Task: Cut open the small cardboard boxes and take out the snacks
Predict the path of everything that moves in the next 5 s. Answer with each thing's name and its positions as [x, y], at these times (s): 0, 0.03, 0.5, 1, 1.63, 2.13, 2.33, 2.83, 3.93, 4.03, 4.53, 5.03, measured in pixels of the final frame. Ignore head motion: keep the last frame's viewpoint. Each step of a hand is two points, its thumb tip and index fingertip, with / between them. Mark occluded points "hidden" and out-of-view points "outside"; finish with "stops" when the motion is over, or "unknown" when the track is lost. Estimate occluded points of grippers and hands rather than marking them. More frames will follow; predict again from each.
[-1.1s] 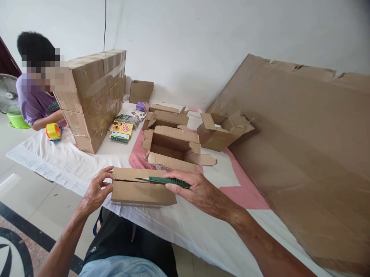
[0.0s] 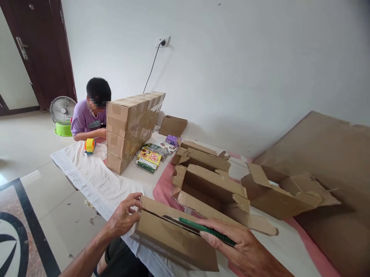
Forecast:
small cardboard snack box: [173, 235] [174, 235] [174, 232] [176, 233] [176, 231] [177, 228] [175, 226] [179, 228] [184, 236] [185, 236] [190, 231] [181, 223]
green utility knife: [202, 229] [203, 229] [206, 226] [207, 229] [210, 229] [204, 224] [220, 233] outside outside stops
left hand: [141, 218]/[144, 215] [141, 218]/[144, 215] [145, 217]/[146, 213] [146, 218]/[147, 215] [146, 216]/[147, 213] [147, 212]/[147, 209] [147, 211]/[146, 207] [153, 227]/[153, 200] [152, 241]/[156, 201] [154, 239]/[158, 201] [162, 241]/[165, 194] [165, 220]/[161, 193]
right hand: [199, 229]/[189, 224] [199, 229]/[189, 224] [205, 228]/[189, 219] [207, 234]/[189, 223] [211, 232]/[190, 223] [207, 225]/[203, 230] [225, 234]/[219, 238] outside outside/[223, 276] outside/[224, 276] outside/[219, 268] [210, 240]/[199, 245]

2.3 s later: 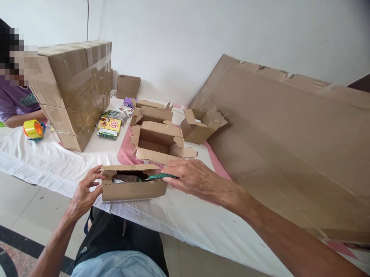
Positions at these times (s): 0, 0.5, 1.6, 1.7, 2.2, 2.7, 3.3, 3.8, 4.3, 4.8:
small cardboard snack box: [132, 184] [135, 184] [138, 190] [138, 190] [140, 185] [135, 181] [137, 180] [136, 182] [133, 184] [140, 184]
green utility knife: [160, 176] [193, 194] [205, 208] stops
left hand: [106, 183]/[107, 179] [113, 195]/[111, 171] [110, 209]/[114, 170] [111, 206]/[115, 170] [116, 207]/[118, 162] [120, 185]/[116, 161] [124, 194]/[128, 191] [128, 202]/[130, 201] [128, 215]/[131, 198] [127, 198]/[134, 164]
right hand: [165, 174]/[162, 178] [195, 198]/[192, 193] [170, 209]/[164, 206] [171, 209]/[164, 206] [168, 205]/[161, 202] [154, 185]/[149, 191] [153, 196]/[154, 194] [163, 195]/[158, 201] [153, 211]/[147, 197] [159, 185]/[156, 165]

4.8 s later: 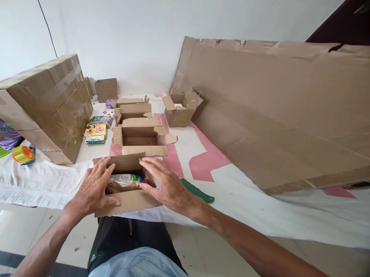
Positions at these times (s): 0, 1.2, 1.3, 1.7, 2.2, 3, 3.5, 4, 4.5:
small cardboard snack box: [125, 185] [129, 187] [129, 189] [127, 189] [126, 188] [125, 189] [130, 193] [135, 203] [137, 197]
red and clear rice cracker bag: [124, 182] [124, 182] [124, 182] [124, 182] [115, 189] [103, 200] [111, 192] [125, 167] [118, 173]
left hand: [118, 201]/[117, 167] [125, 209]/[119, 164] [125, 210]/[121, 165] [124, 209]/[119, 166] [125, 207]/[115, 167] [127, 211]/[113, 171] [118, 207]/[107, 167] [107, 185]/[104, 167] [92, 163]/[91, 139]
right hand: [142, 182]/[136, 164] [135, 155]/[138, 159] [134, 158]/[136, 161] [137, 157]/[135, 158] [130, 190]/[132, 190] [128, 184]/[125, 189] [143, 171]/[140, 176] [153, 139]/[148, 145] [129, 134]/[129, 140]

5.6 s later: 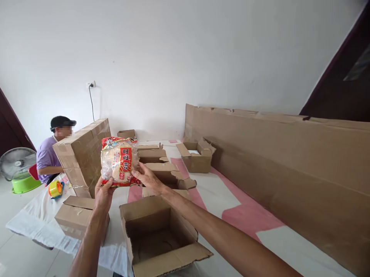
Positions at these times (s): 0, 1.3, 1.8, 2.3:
red and clear rice cracker bag: [120, 162] [122, 172] [122, 171] [110, 108]
left hand: [113, 176]/[110, 172] [119, 186]/[116, 183] [119, 184]/[115, 182] [110, 137]/[105, 136]
right hand: [130, 171]/[128, 163] [129, 179]/[128, 173] [128, 178]/[128, 172] unknown

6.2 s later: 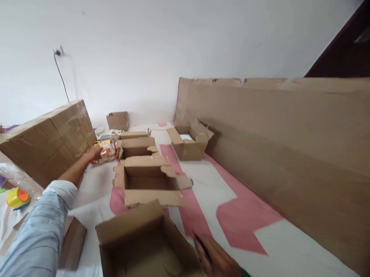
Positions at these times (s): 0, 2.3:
small cardboard snack box: [147, 248] [168, 255]
long open cardboard box with protruding flap: [149, 181] [227, 175]
left hand: [108, 154]/[107, 150] outside/[121, 256]
right hand: [201, 246]/[190, 232] [256, 183]/[263, 178]

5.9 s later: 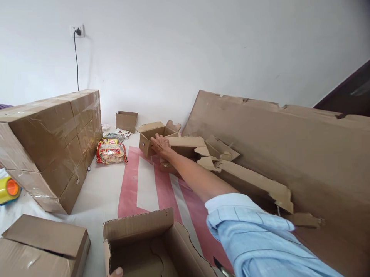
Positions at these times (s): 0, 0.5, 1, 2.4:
small open cardboard box with label: [154, 138] [156, 143] [142, 135] [133, 201]
right hand: [152, 146]/[150, 142] [155, 146]/[156, 143] [151, 143]/[150, 138] [144, 196]/[148, 198]

